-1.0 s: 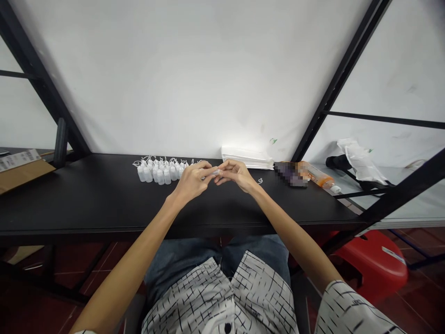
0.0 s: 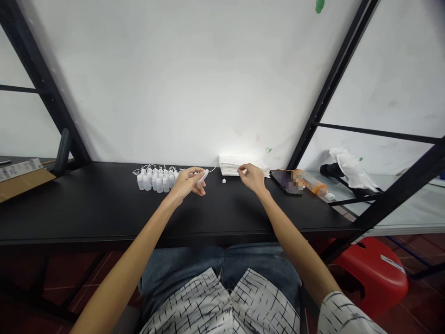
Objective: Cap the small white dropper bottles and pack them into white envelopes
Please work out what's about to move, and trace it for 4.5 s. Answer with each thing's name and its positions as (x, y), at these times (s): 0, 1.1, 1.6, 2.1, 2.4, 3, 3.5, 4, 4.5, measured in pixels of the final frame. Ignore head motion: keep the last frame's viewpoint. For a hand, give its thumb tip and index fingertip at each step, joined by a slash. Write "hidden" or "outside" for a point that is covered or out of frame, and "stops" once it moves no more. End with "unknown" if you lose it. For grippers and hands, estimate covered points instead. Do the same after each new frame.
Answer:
small white dropper bottle: (202, 177) (202, 176) (203, 179) (209, 185) stops
small white bottle cap: (224, 181) (224, 181) (221, 174) (216, 180) stops
left hand: (210, 171)/(207, 173) (208, 172)/(205, 173) (211, 180)/(207, 175) (215, 185)/(213, 182) (213, 181)/(214, 181) (214, 181)/(216, 180) (212, 179)/(215, 179) (214, 179)/(216, 179) (213, 183)/(215, 180)
right hand: (239, 170)/(238, 171) (238, 174)/(239, 176) (219, 177)/(220, 177) (215, 182)/(214, 178) (216, 181)/(214, 179) (214, 173)/(221, 185) (216, 181)/(216, 177) (214, 173)/(221, 184) (213, 178)/(219, 184)

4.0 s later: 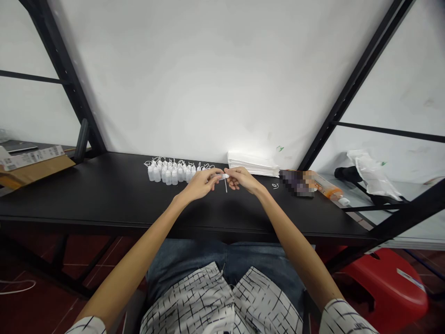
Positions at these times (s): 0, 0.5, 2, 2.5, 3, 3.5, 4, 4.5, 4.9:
small white dropper bottle: (220, 177) (217, 178) (217, 177) (217, 179) (216, 176) (214, 171) (211, 170) stops
small white bottle cap: (226, 175) (223, 176) (223, 175) (223, 177) (222, 174) (220, 167) (214, 165) stops
left hand: (222, 175)/(224, 175) (221, 179)/(223, 177) (218, 178)/(222, 173) (219, 179)/(217, 183) (220, 178)/(218, 183) (222, 171)/(223, 169) (216, 170)/(215, 168) stops
right hand: (223, 169)/(229, 180) (222, 174)/(227, 180) (222, 171)/(225, 179) (220, 172)/(227, 181) (222, 172)/(225, 178) (232, 161)/(232, 169) (221, 177)/(221, 176) (222, 173)/(221, 173) (214, 181)/(216, 180)

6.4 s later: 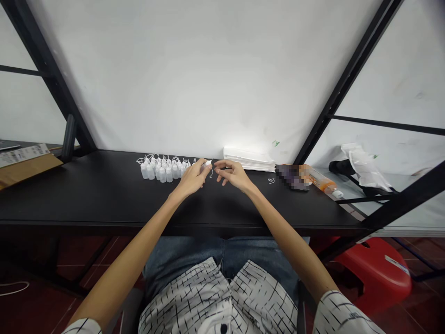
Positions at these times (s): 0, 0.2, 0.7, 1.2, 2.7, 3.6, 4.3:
small white bottle cap: (209, 162) (207, 162) (207, 163) (205, 162) (213, 171) stops
left hand: (213, 166)/(211, 167) (214, 167)/(211, 169) (213, 167)/(209, 172) (211, 166)/(208, 170) (216, 170)/(211, 178) stops

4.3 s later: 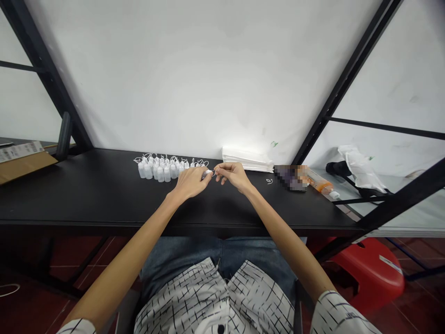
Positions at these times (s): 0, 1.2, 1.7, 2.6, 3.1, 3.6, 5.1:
small white dropper bottle: (205, 173) (208, 173) (203, 170) (157, 172) (158, 173) stops
left hand: (211, 172)/(207, 178) (211, 168)/(207, 181) (208, 170)/(207, 176) (159, 165)/(161, 166) (164, 167)/(165, 168) (167, 171)/(166, 175) (227, 172)/(222, 179)
right hand: (215, 169)/(215, 171) (215, 168)/(214, 170) (207, 162)/(210, 166) (173, 163)/(171, 165) (171, 164)/(170, 166) (172, 163)/(171, 163) (248, 162)/(248, 161)

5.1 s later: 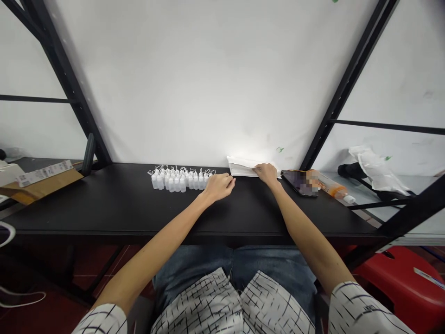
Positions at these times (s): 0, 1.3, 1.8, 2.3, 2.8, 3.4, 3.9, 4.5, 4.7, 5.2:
white envelope: (250, 165) (207, 208) (206, 206) (205, 206) (201, 209) (197, 209) (194, 207) stops
small white dropper bottle: (210, 177) (210, 177) (210, 179) (213, 179) (243, 186) (227, 197) hidden hidden hidden hidden
small white dropper bottle: hidden (205, 179) (205, 179) (205, 179) (205, 179) (205, 179) (205, 179) (207, 176) (214, 172) (228, 191)
left hand: (234, 179)/(229, 186) (214, 202)/(208, 203) (232, 224)/(228, 206) (231, 216)/(230, 201) (225, 207)/(224, 199) (223, 204)/(221, 195) (221, 204)/(218, 197) stops
right hand: (254, 169)/(255, 167) (220, 201)/(218, 198) (209, 173)/(206, 174) (220, 171)/(219, 173) (248, 178)/(250, 179) (233, 200)/(231, 201) (223, 168)/(224, 170) (209, 170)/(206, 171) (220, 166)/(219, 167) (234, 186)/(234, 186)

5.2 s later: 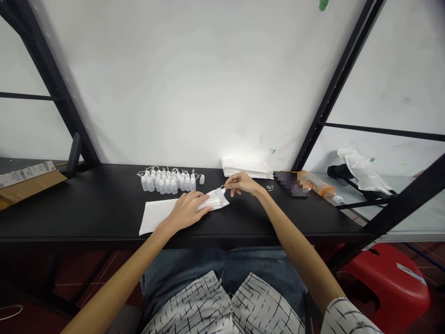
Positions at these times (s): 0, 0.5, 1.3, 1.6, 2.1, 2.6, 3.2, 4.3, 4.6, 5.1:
small white dropper bottle: (220, 193) (212, 198) hidden hidden hidden hidden hidden hidden hidden hidden
small white dropper bottle: (202, 179) (202, 179) (205, 183) (209, 182) (215, 192) (212, 198) hidden hidden hidden hidden
small white dropper bottle: (193, 183) (193, 183) (193, 183) (193, 183) (193, 183) (193, 183) (193, 183) (212, 198) (211, 199) hidden
right hand: (226, 188)/(226, 188) (218, 205)/(217, 204) (201, 182)/(206, 181) (206, 178)/(209, 178) (220, 186)/(224, 183) (218, 199)/(218, 198) (217, 200)/(215, 202) (217, 202)/(212, 201) (215, 203)/(212, 204) (221, 209)/(217, 208)

